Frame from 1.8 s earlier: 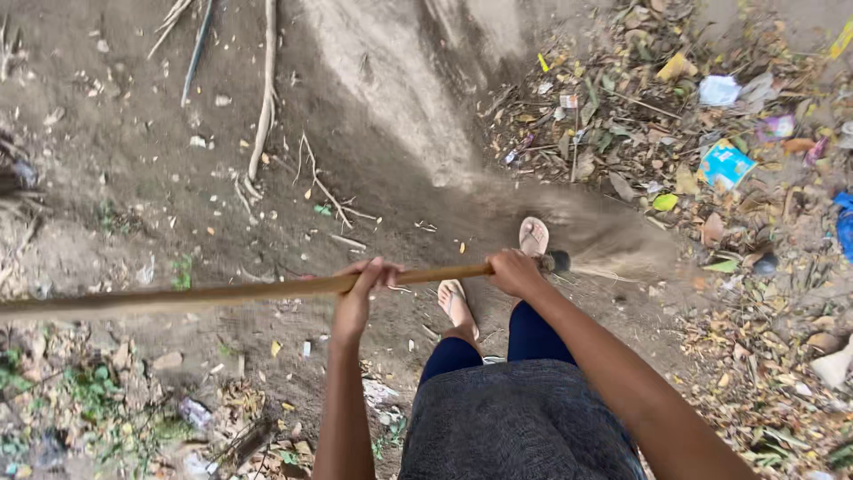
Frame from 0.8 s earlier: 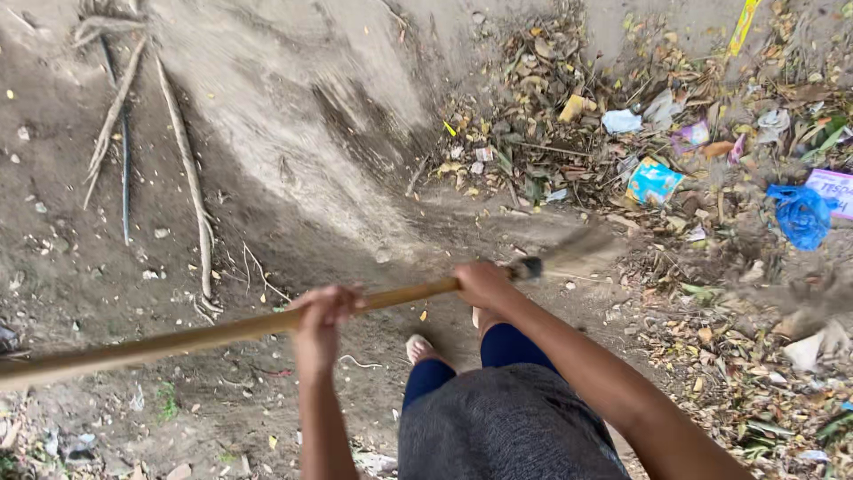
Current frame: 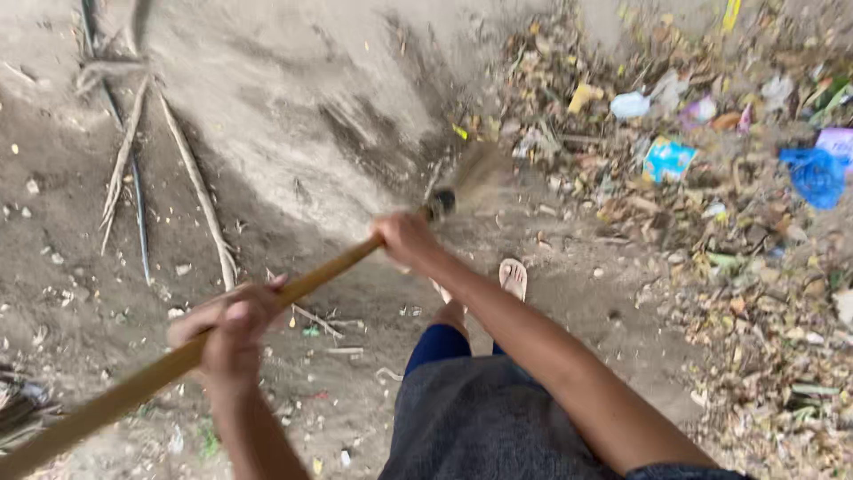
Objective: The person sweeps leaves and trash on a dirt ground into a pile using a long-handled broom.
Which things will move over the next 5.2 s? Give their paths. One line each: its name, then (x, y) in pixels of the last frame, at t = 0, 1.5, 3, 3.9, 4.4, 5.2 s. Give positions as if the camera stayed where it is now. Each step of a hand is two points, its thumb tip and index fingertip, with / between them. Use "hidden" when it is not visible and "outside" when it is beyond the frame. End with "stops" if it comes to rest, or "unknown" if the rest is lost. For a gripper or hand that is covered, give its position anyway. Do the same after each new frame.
long-handled broom: (336, 265) (633, 376) (450, 242) (552, 153) (687, 162) (593, 255)
left hand: (239, 311)/(260, 333) (629, 379)/(629, 386) (411, 227)/(409, 258) (527, 111)/(526, 130) (687, 128)/(697, 130) (603, 246)/(591, 269)
right hand: (386, 249)/(384, 251) (656, 378)/(653, 376) (479, 241)/(474, 234) (574, 177)/(564, 169) (709, 180)/(705, 181) (586, 256)/(587, 255)

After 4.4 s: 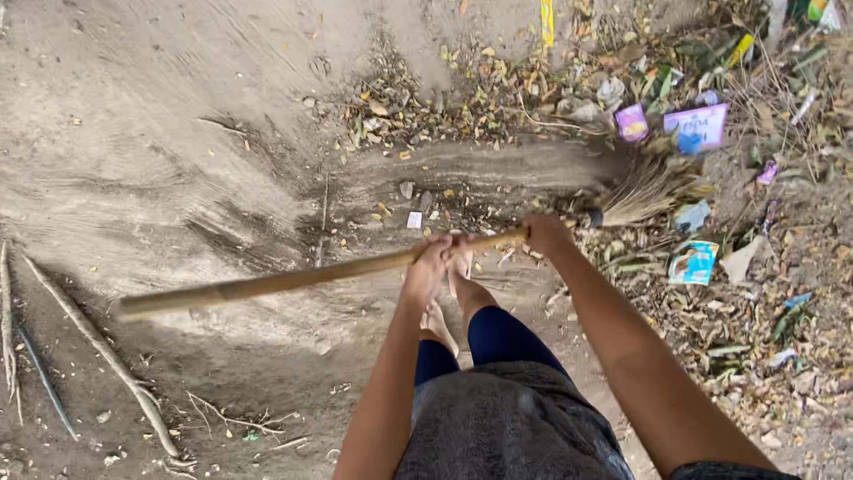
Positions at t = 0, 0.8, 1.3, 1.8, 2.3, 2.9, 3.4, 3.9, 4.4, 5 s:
long-handled broom: (482, 243) (406, 371) (599, 319) (653, 362) outside (690, 451) outside outside outside outside
left hand: (447, 239)/(454, 243) (356, 422)/(359, 437) (600, 318)/(588, 330) (651, 374)/(643, 390) outside outside outside outside outside outside
right hand: (525, 235)/(523, 235) (431, 341)/(432, 339) (606, 312)/(605, 314) (659, 350)/(661, 349) outside (687, 415)/(689, 411) outside (704, 454)/(701, 450) outside outside

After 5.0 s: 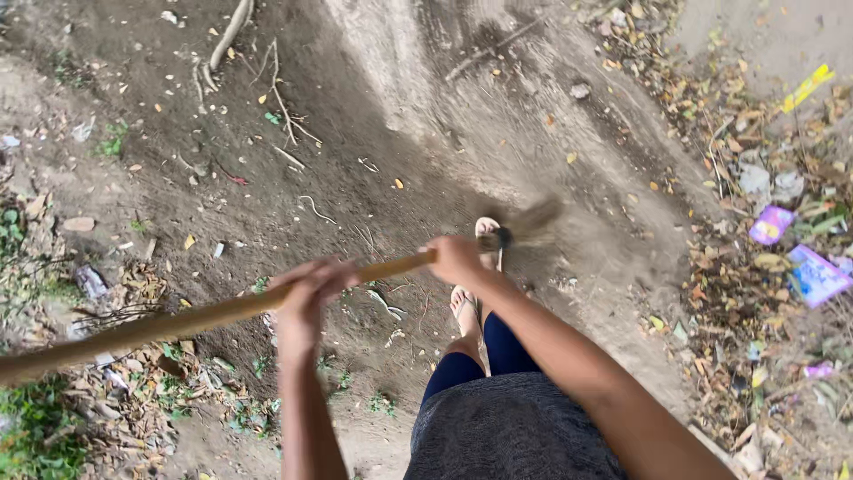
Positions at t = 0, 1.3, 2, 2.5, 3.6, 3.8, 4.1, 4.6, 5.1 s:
long-handled broom: (389, 268) (401, 53) outside outside outside outside outside outside outside
left hand: (324, 273)/(341, 269) outside outside outside outside outside outside outside outside
right hand: (424, 260)/(429, 260) (431, 104)/(432, 104) outside (455, 41)/(456, 44) (501, 30)/(505, 41) outside outside outside outside

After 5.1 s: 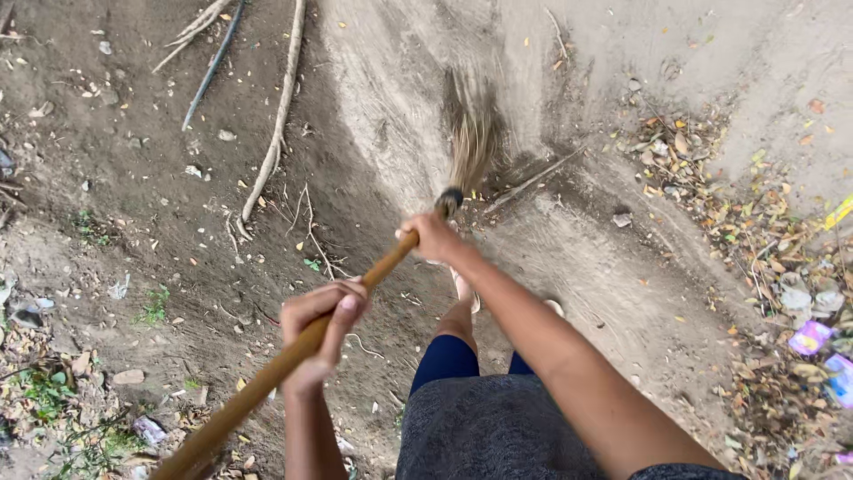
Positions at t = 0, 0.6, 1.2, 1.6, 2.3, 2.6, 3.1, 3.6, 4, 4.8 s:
long-handled broom: (384, 265) (425, 356) (404, 402) (355, 454) (386, 393) (480, 346) (579, 304) (658, 253) (696, 74) (781, 235)
left hand: (356, 298)/(366, 310) (403, 409)/(398, 428) (340, 436)/(339, 459) outside outside (456, 374)/(452, 391) (621, 364)/(606, 387) (670, 212)/(659, 234) (813, 8)/(776, 57) (814, 186)/(816, 198)
right hand: (404, 244)/(408, 244) (437, 314)/(446, 318) (440, 384)/(437, 378) (384, 396)/(388, 401) (404, 334)/(413, 347) (497, 329)/(495, 323) (563, 258)/(566, 266) (657, 267)/(653, 271) (647, 89)/(649, 101) (769, 268)/(766, 270)

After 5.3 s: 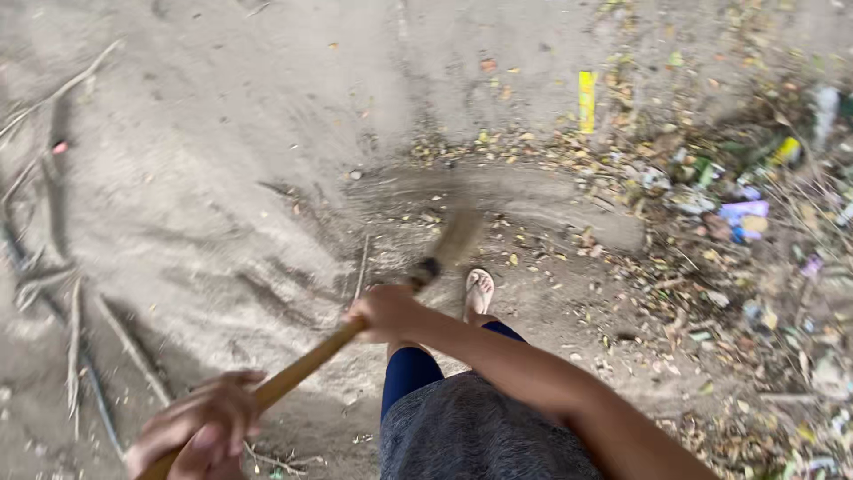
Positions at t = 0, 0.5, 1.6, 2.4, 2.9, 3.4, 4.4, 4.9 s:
long-handled broom: (312, 360) (394, 341) (383, 445) (386, 408) (199, 422) (243, 349) (497, 180) (330, 242)
left hand: (213, 425)/(236, 449) (333, 357)/(335, 375) outside (322, 440)/(334, 451) outside (154, 382)/(165, 377) (455, 138)/(460, 152) (250, 243)/(271, 264)
right hand: (359, 333)/(367, 333) (443, 333)/(443, 328) (429, 408)/(429, 402) (437, 386)/(436, 380) (250, 376)/(252, 377) (304, 319)/(296, 313) (539, 212)/(539, 205) (366, 242)/(366, 239)

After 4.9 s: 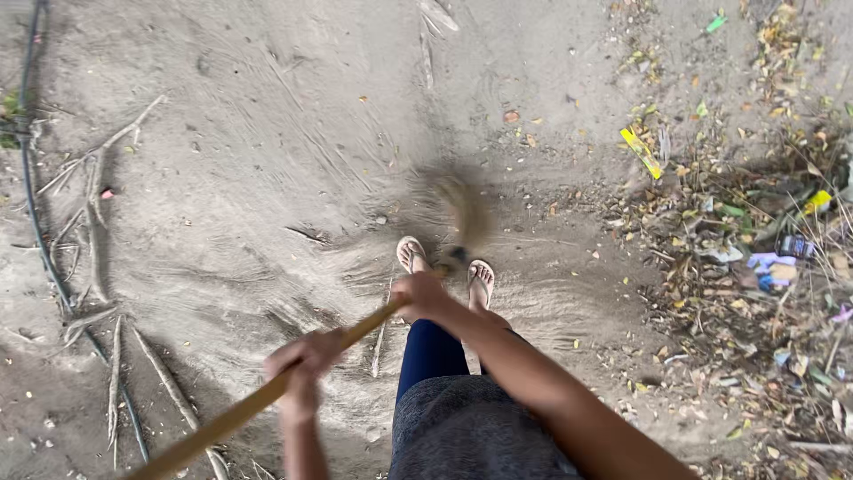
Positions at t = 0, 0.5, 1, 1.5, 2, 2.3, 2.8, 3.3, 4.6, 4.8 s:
long-handled broom: (371, 323) (432, 280) (228, 322) (312, 236) (412, 197) (540, 163) (510, 104) (584, 131) (671, 12) outside
left hand: (308, 351)/(324, 365) (384, 284)/(396, 278) (151, 360)/(167, 373) (227, 233)/(240, 240) (373, 179)/(387, 197) (515, 127)/(514, 137) (519, 56)/(505, 76) (560, 83)/(559, 110) outside outside
right hand: (399, 307)/(400, 305) (472, 279)/(475, 279) (273, 295)/(278, 298) (372, 237)/(375, 234) (429, 204)/(432, 204) (565, 176)/(566, 184) (515, 136)/(504, 133) (589, 151)/(592, 155) (670, 61)/(667, 65) (704, 8)/(697, 14)

